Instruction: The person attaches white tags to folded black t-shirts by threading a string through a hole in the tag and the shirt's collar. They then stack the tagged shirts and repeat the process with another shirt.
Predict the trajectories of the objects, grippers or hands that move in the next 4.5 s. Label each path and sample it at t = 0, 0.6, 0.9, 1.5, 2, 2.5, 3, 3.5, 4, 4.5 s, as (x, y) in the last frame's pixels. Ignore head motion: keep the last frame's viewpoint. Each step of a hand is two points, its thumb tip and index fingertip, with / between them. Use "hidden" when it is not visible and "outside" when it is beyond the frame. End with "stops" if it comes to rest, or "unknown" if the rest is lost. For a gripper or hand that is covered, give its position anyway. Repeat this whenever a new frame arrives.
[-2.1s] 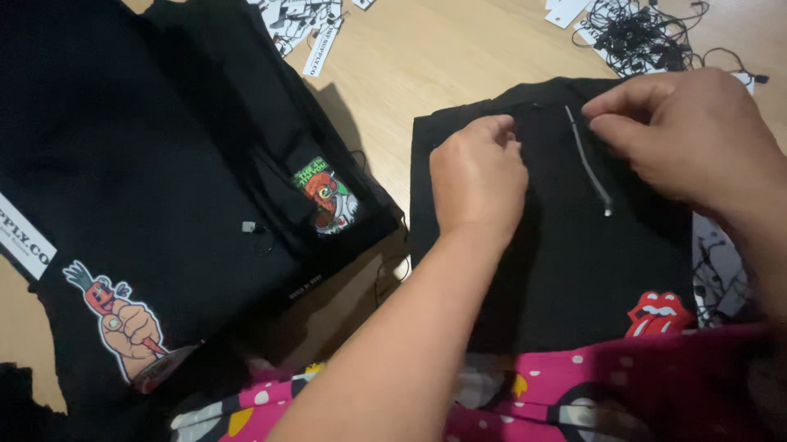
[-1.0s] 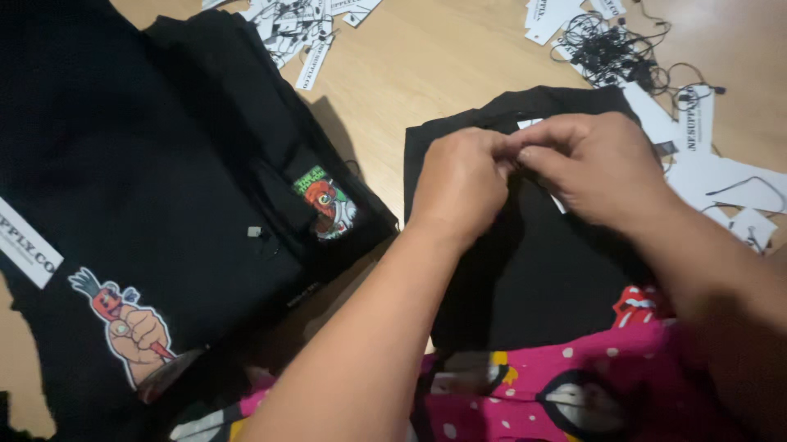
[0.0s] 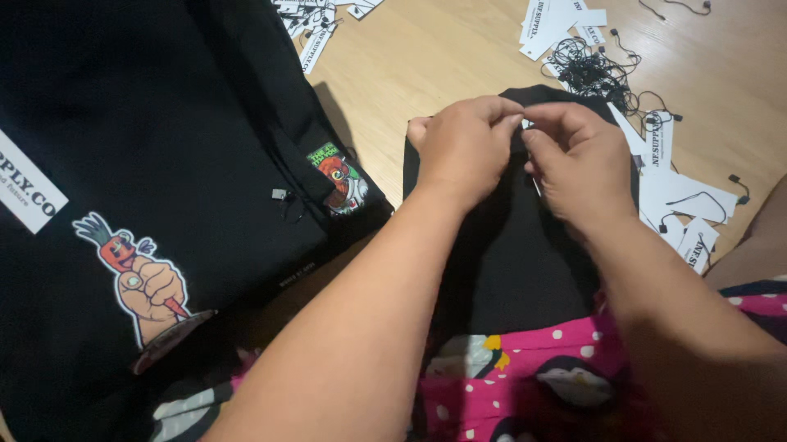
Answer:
left hand: (512, 115)/(519, 110) (509, 139)/(511, 145) (512, 136)/(514, 143) (531, 137)/(556, 152) (535, 132)/(553, 140) (540, 129)/(550, 136) (530, 122)/(548, 136) (533, 121)/(547, 132) (537, 120)/(545, 127) (541, 125)/(546, 127)
right hand: (532, 135)/(526, 114) (529, 145)/(523, 138) (529, 152)/(517, 142) (556, 138)/(557, 121) (555, 135)/(558, 121) (553, 136)/(554, 123) (553, 135)/(558, 124) stops

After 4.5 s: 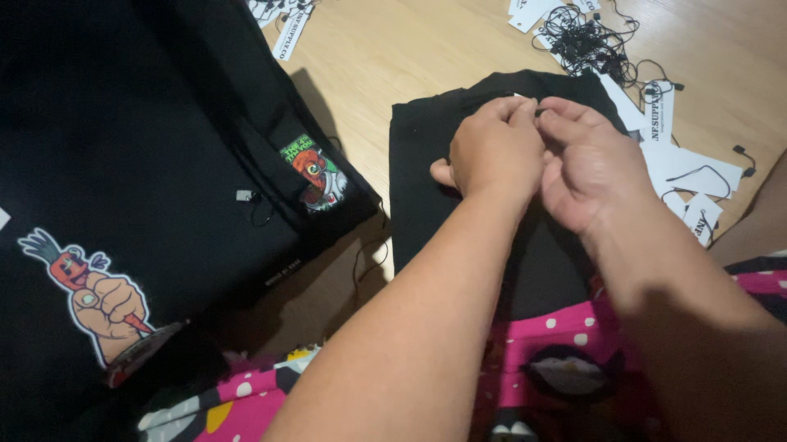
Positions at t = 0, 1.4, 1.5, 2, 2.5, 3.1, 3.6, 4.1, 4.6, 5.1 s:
white hang tag with black string: (531, 139) (520, 152) (520, 152) (518, 152) stops
left hand: (527, 106)/(534, 108) (513, 130)/(522, 132) (514, 131)/(520, 131) (507, 130)/(516, 133) (508, 130)/(516, 129) (509, 133)/(517, 134) (508, 135)/(514, 135) (513, 136)/(518, 133) stops
right hand: (541, 115)/(552, 103) (526, 126)/(527, 118) (528, 128)/(535, 120) (526, 127)/(517, 132) (528, 126)/(522, 130) (529, 132)/(524, 136) (525, 131)/(518, 136) (532, 129)/(523, 131) (528, 136)/(518, 133) (531, 136)/(518, 135)

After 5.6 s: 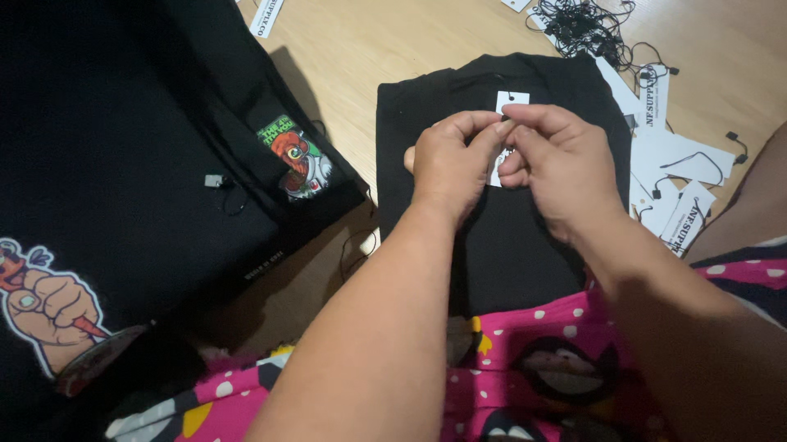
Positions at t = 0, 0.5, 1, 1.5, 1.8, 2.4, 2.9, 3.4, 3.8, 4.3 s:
white hang tag with black string: (507, 139) (508, 138) (507, 138) (520, 134) (537, 113) (537, 118) (535, 120) (520, 121) (517, 117) (527, 125)
left hand: (507, 121)/(507, 116) (505, 114)/(512, 117) (501, 116)/(506, 116) (515, 101)/(514, 98) (530, 73)/(541, 86) (538, 48)/(532, 69) (521, 69)/(535, 78) (522, 79)/(525, 54) (521, 87)/(526, 102) (515, 92)/(544, 61)
right hand: (521, 131)/(505, 117) (518, 125)/(514, 112) (523, 117)/(511, 120) (533, 104)/(526, 106) (550, 75)/(547, 76) (544, 58)/(542, 63) (536, 81)/(536, 92) (530, 98)/(533, 106) (518, 99)/(532, 98) (529, 103)/(545, 83)

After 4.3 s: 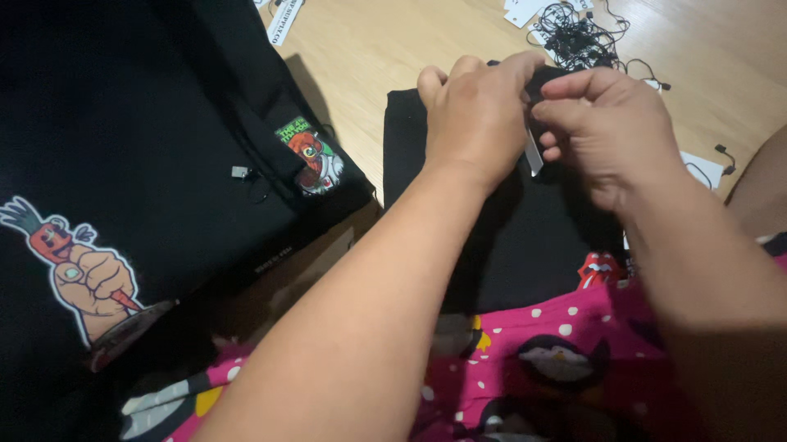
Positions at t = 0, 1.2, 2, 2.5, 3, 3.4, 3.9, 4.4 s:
left hand: (520, 101)/(547, 74) (521, 88)/(524, 105) (509, 123)/(516, 113) (510, 96)/(514, 118) (500, 129)/(513, 127) (516, 104)/(513, 121) (527, 144)/(526, 120) (524, 96)/(529, 118)
right hand: (532, 112)/(547, 94) (538, 98)/(525, 96) (523, 111)/(521, 112) (534, 108)/(526, 104) (523, 108)/(528, 101) (545, 109)/(534, 108) (531, 114)/(541, 104) (538, 96)/(547, 90)

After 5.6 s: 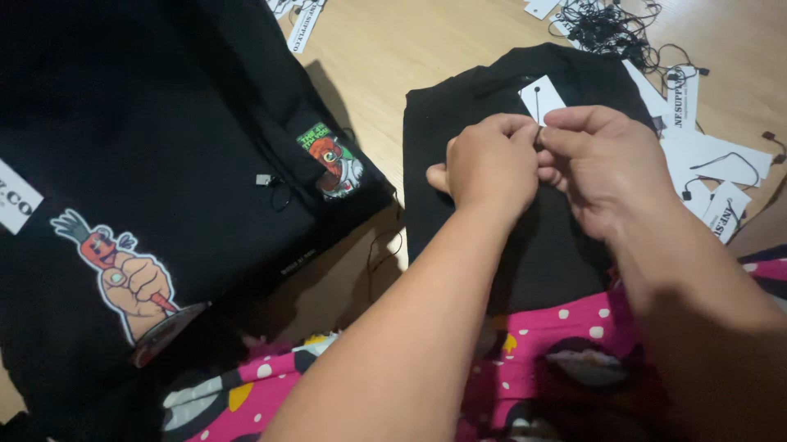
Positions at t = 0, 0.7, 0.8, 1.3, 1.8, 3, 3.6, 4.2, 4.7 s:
white hang tag with black string: (553, 120) (565, 113) (567, 113) (565, 109) (563, 112) (567, 163) (573, 170) (578, 126) (571, 134)
left hand: (522, 135)/(545, 140) (539, 119)/(553, 136) (542, 118)/(557, 125) (570, 89)/(559, 113) (557, 93)/(547, 112) (568, 108)/(551, 113) (547, 121)/(535, 130) (550, 107)/(535, 112) (543, 87)/(532, 108)
right hand: (541, 129)/(550, 122) (567, 113)/(574, 102) (572, 114)/(581, 102) (574, 98)/(599, 67) (553, 133)/(559, 93) (566, 210)/(565, 147) (579, 218)/(600, 193) (596, 168)/(594, 150) (589, 156)/(607, 159)

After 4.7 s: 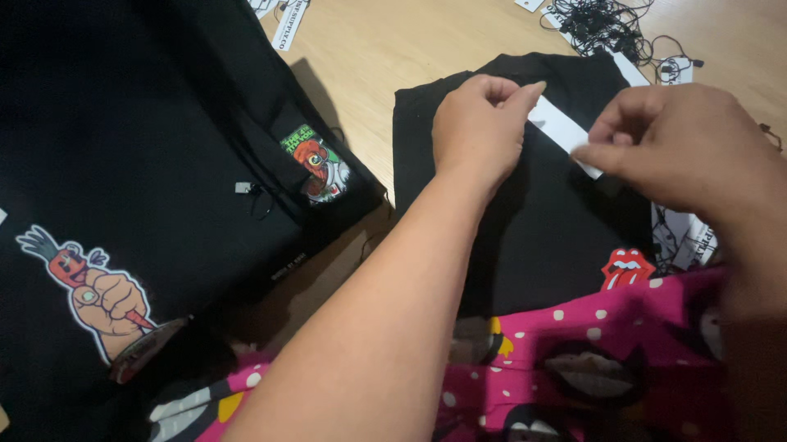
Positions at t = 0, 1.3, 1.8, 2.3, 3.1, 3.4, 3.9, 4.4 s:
folded black t-shirt with red tongue logo: (521, 183) (524, 190) (531, 191) (530, 187) (488, 173) (502, 157) (277, 228) outside
white hang tag with black string: (566, 133) (550, 159) (548, 152) (553, 161) (519, 106) (546, 54) (350, 94) (81, 160)
left hand: (537, 85)/(525, 107) (455, 187)/(408, 174) (440, 165)/(419, 184) (430, 158)/(429, 157) (319, 128)/(319, 115) (261, 101)/(257, 68) (33, 160)/(32, 132) outside
right hand: (584, 155)/(603, 158) (595, 161)/(652, 119) (590, 152)/(621, 146) (616, 139)/(629, 146) (618, 28)/(633, 4) outside outside (106, 23)/outside

